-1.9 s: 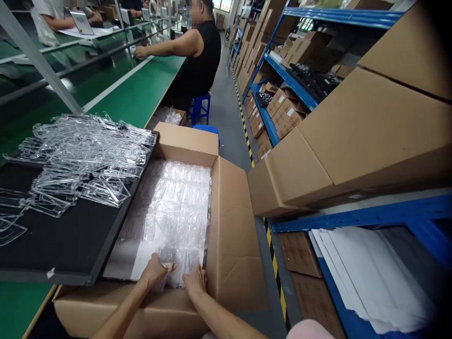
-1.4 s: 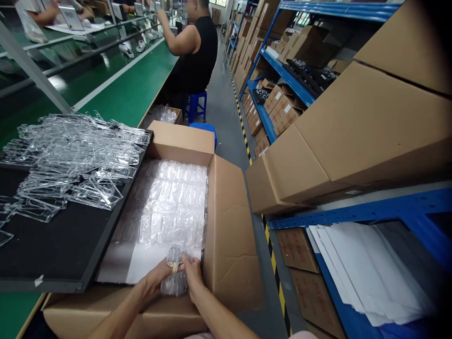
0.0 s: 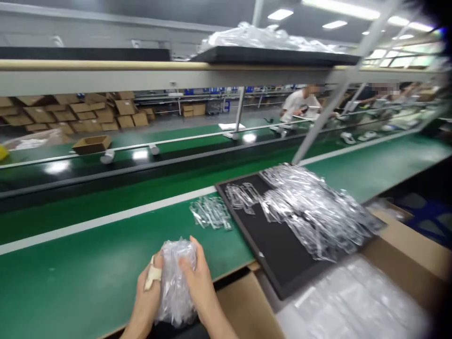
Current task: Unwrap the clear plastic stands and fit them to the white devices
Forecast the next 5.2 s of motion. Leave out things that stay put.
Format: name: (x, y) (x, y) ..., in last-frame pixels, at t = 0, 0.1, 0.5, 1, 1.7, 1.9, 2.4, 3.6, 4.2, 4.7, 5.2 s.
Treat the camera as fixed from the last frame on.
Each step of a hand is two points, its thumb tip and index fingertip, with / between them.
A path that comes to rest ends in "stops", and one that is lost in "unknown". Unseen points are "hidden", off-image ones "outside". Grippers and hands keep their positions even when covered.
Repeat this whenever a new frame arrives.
bundle of clear plastic stands: (177, 282) (148, 266) (120, 257) (118, 263) (120, 270) (133, 270) (135, 264) (103, 246) (76, 250) (110, 246) (126, 258)
crumpled clear plastic wrappers: hidden hidden hidden hidden (89, 267) (83, 245) (69, 229) (50, 211) (40, 228) (61, 285) (110, 288)
left hand: (161, 257)/(166, 254) (131, 240)/(141, 243) (106, 230)/(117, 232) (101, 238)/(108, 240) (84, 251)/(99, 249) (72, 242)/(85, 241) (51, 236)/(57, 239) (23, 223)/(34, 225) (25, 228)/(39, 228) (87, 286)/(95, 272) (104, 285)/(105, 289)
right hand: (181, 260)/(190, 241) (151, 243)/(160, 231) (118, 229)/(123, 232) (117, 232)/(123, 232) (127, 242)/(122, 242) (129, 244)/(124, 243) (130, 237)/(129, 237) (104, 206)/(107, 210) (62, 219)/(62, 223) (59, 289)/(59, 285) (154, 226)/(152, 225)

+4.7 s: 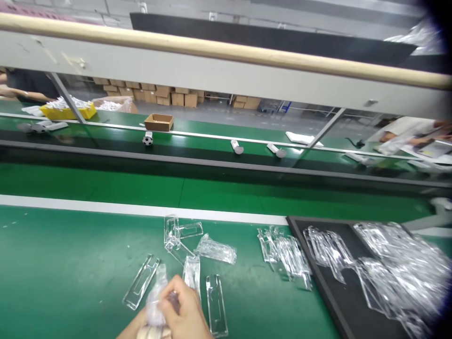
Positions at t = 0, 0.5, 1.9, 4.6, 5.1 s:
bundle of clear plastic stands: (192, 264) (190, 267) (199, 272) (200, 252) (200, 252)
crumpled clear plastic wrappers: (158, 299) (182, 304) (198, 279) hidden hidden
left hand: (178, 311)/(179, 289) (180, 301)/(175, 299) (182, 281)/(192, 272) unknown
right hand: (162, 310)/(161, 305) (223, 247)/(219, 243) (227, 256)/(221, 264) (136, 275)/(144, 268) (155, 283)/(152, 274)

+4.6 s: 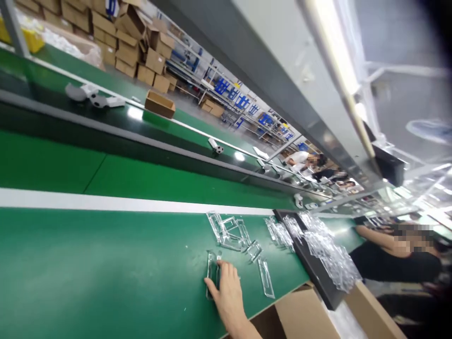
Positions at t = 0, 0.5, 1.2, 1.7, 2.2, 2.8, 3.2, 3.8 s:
bundle of clear plastic stands: (235, 243) (235, 243) (233, 240) (228, 245) (228, 248) (229, 253) (227, 249) (219, 246)
right hand: (211, 274)/(216, 265) (233, 275)/(224, 268) (288, 257)/(271, 264) (273, 276)/(253, 276) (259, 257)/(252, 258) (254, 251)/(244, 252) (246, 251)/(241, 254) (231, 262)/(235, 237)

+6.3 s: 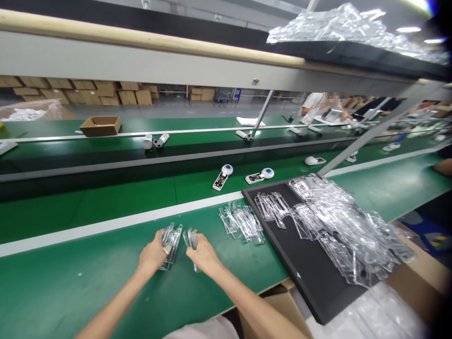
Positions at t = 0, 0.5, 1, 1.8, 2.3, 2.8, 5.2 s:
bundle of clear plastic stands: (178, 247) (201, 241) (216, 228) (212, 228) stops
white device with round blue-centred head: (223, 177) (223, 177) (223, 177) (223, 177) (188, 176) (136, 184) (155, 209)
left hand: (166, 245)/(165, 233) (207, 245)/(195, 226) (219, 240)/(207, 219) (191, 184)/(182, 179) (194, 176)/(191, 178) (165, 173)/(168, 178) (162, 206)/(159, 206)
right hand: (190, 249)/(191, 241) (195, 234)/(198, 226) (220, 218)/(216, 217) unknown

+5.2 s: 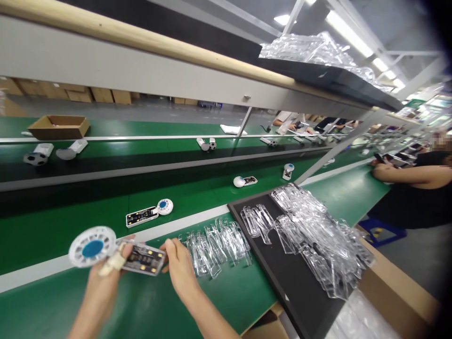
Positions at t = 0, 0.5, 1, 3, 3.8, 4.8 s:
white device with round blue-centred head: (120, 253) (40, 213) (40, 213) hidden hidden hidden
white device with round blue-centred head: (149, 213) (149, 213) (131, 225) (194, 262) (148, 200) (143, 211)
white device with round blue-centred head: (245, 181) (245, 181) (245, 181) (245, 181) (245, 181) (220, 211)
clear plastic stand: (144, 259) (49, 219) (49, 219) hidden hidden hidden
clear plastic stand: hidden hidden hidden (200, 261) (147, 208) (148, 219)
left hand: (133, 241)/(130, 236) (113, 198)/(106, 199) (146, 224)/(144, 211) (202, 249)/(190, 244) (157, 184)/(151, 189) (207, 196)/(197, 195)
right hand: (176, 238)/(168, 250) (212, 260)/(208, 260) (228, 245)/(222, 247) (213, 233)/(202, 254) (226, 244)/(222, 244) (210, 232)/(213, 210)

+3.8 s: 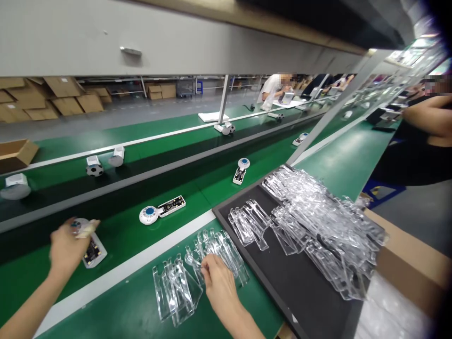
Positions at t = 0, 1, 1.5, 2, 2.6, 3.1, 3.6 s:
white device with round blue-centred head: (88, 243) outside outside outside hidden hidden hidden
white device with round blue-centred head: (162, 209) (150, 250) (143, 281) (149, 338) (102, 227) (101, 230) hidden
white device with round blue-centred head: (242, 170) (242, 170) (242, 170) (242, 170) (242, 170) (208, 186) (264, 205)
clear plastic stand: (93, 251) outside outside outside hidden hidden hidden
clear plastic stand: hidden (169, 270) (171, 293) (185, 310) (110, 238) (105, 238) hidden
left hand: (103, 214)/(103, 219) (144, 237)/(144, 228) (159, 273)/(166, 253) (184, 305)/(175, 285) (120, 206)/(102, 207) (206, 185)/(199, 182) (205, 189)/(191, 180)
right hand: (209, 270)/(203, 272) (169, 279)/(170, 245) (178, 306)/(168, 269) (210, 262)/(195, 290) (182, 293)/(183, 274) unknown

